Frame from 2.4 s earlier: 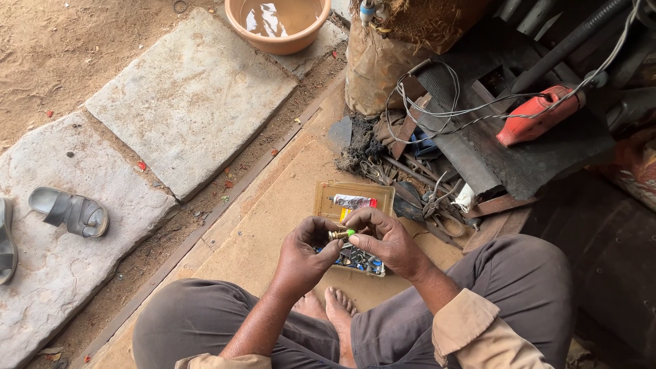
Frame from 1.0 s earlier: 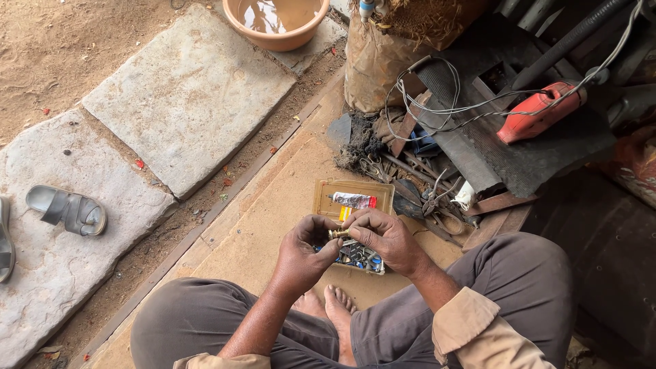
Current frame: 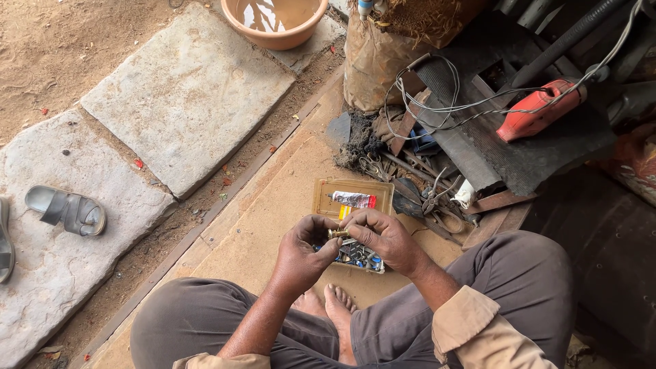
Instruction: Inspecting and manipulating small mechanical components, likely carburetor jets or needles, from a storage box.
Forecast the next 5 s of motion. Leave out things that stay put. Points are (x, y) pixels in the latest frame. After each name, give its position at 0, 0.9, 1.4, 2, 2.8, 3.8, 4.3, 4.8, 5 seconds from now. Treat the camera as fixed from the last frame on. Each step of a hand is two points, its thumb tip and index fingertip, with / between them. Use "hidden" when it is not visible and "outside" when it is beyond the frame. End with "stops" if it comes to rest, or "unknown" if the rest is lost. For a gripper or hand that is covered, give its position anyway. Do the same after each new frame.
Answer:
brass valve stem with green cap: (339, 234) (336, 232) (299, 219) (257, 237) (280, 217) (306, 242) hidden hidden hidden
left hand: (339, 239)/(335, 229) (337, 240)/(332, 229) (303, 227)/(293, 222) (254, 244)/(247, 231) (279, 221)/(272, 210) (298, 242)/(301, 234) (306, 247)/(306, 235) (311, 244)/(309, 236) (313, 247)/(309, 236)
right hand: (352, 230)/(346, 231) (348, 233)/(339, 233) (365, 203)/(360, 209) (359, 228)/(363, 226) (359, 238)/(356, 236) (347, 259)/(334, 254) (353, 247)/(350, 247) (350, 254)/(356, 245) (354, 247)/(358, 239)

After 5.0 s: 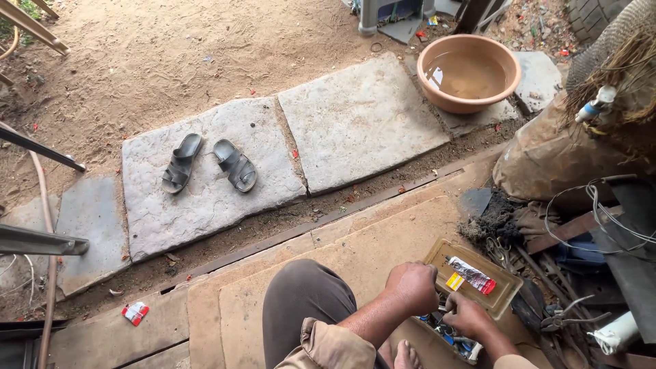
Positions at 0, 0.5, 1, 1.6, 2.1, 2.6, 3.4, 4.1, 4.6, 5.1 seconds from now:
brass valve stem with green cap: hidden hidden hidden hidden hidden hidden (453, 282) (453, 285) (439, 277) (413, 246)
short brass sleeve fitting: hidden (469, 308) (464, 290) (464, 293) (465, 290) (467, 295) (482, 289) hidden hidden hidden
left hand: (430, 297)/(427, 285) (437, 301)/(435, 290) (465, 309)/(465, 288) (461, 300)/(458, 285) (462, 309)/(461, 286) (459, 301)/(457, 284) (452, 293)/(449, 280) (453, 292)/(448, 292) (432, 271)/(437, 282) (398, 248)/(409, 247)
right hand: (447, 318)/(453, 312) (470, 306)/(468, 302) (478, 299)/(474, 283) (469, 304)/(472, 289) (476, 296)/(468, 288) (480, 294)/(469, 295) (492, 290)/(481, 293) (467, 301)/(463, 284) (513, 280)/(508, 276) (463, 302)/(465, 299)

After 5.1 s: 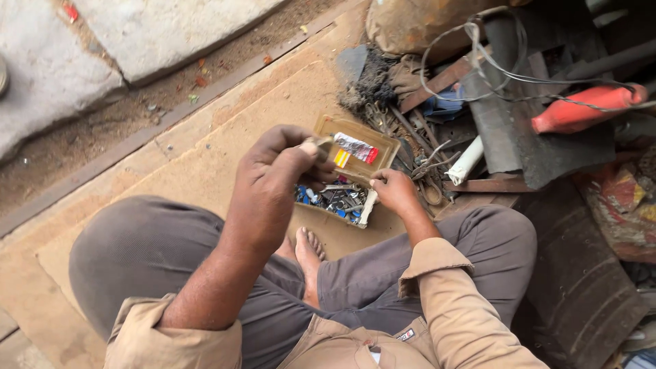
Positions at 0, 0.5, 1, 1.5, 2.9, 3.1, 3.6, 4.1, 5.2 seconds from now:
brass valve stem with green cap: (321, 141) (308, 151) (305, 146) (336, 148) hidden hidden hidden hidden hidden
left hand: (302, 148)/(315, 144) (292, 152)/(299, 157) (295, 153)/(303, 157) (330, 152)/(326, 160) (311, 217)/(305, 204) (312, 210)/(318, 193) (316, 220)/(324, 192) (322, 219)/(319, 211) (359, 168)/(361, 148)
right hand: (373, 182)/(374, 178) (365, 193)/(365, 188) (347, 198)/(346, 193) (341, 195)/(347, 194) (347, 192)/(344, 187) (348, 191)/(343, 186) (352, 192)/(341, 182) (342, 194)/(336, 189) (396, 192)/(390, 183)

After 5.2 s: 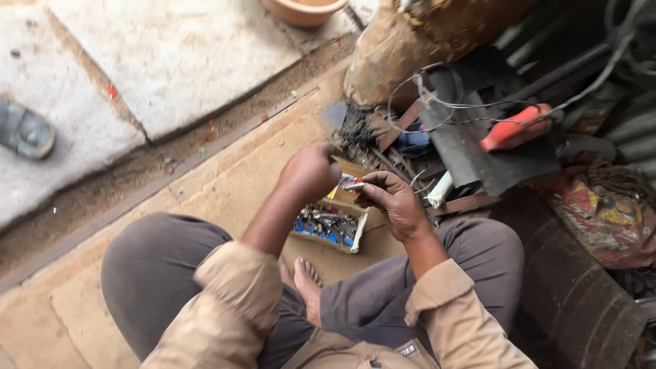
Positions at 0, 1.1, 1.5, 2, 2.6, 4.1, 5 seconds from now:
silver metal valve stem: (354, 186) (360, 179) (358, 174) (360, 174) (361, 173) (358, 174) (355, 175)
left hand: (334, 169)/(335, 155) (357, 184)/(358, 179) (350, 178)/(351, 170) (353, 177)/(353, 171) (357, 176)/(357, 170) (351, 177)/(351, 167) (345, 177)/(347, 174)

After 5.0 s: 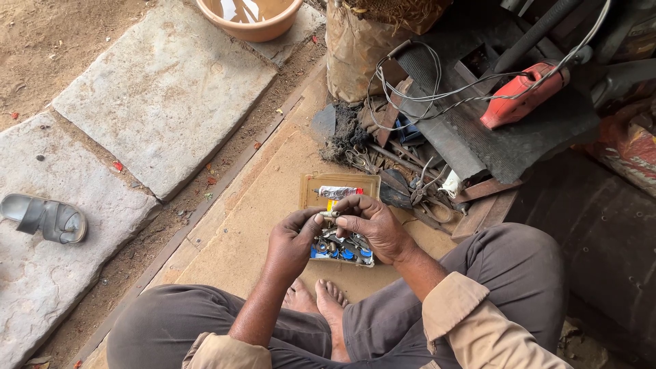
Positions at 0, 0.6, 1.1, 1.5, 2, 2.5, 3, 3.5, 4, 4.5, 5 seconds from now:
right hand: (341, 221)/(335, 210) (340, 221)/(336, 209) (340, 218)/(336, 208) (340, 218)/(336, 211) (338, 221)/(332, 209) (338, 223)/(334, 213) (336, 222)/(335, 214) (338, 219)/(331, 215) (338, 220)/(325, 222) stops

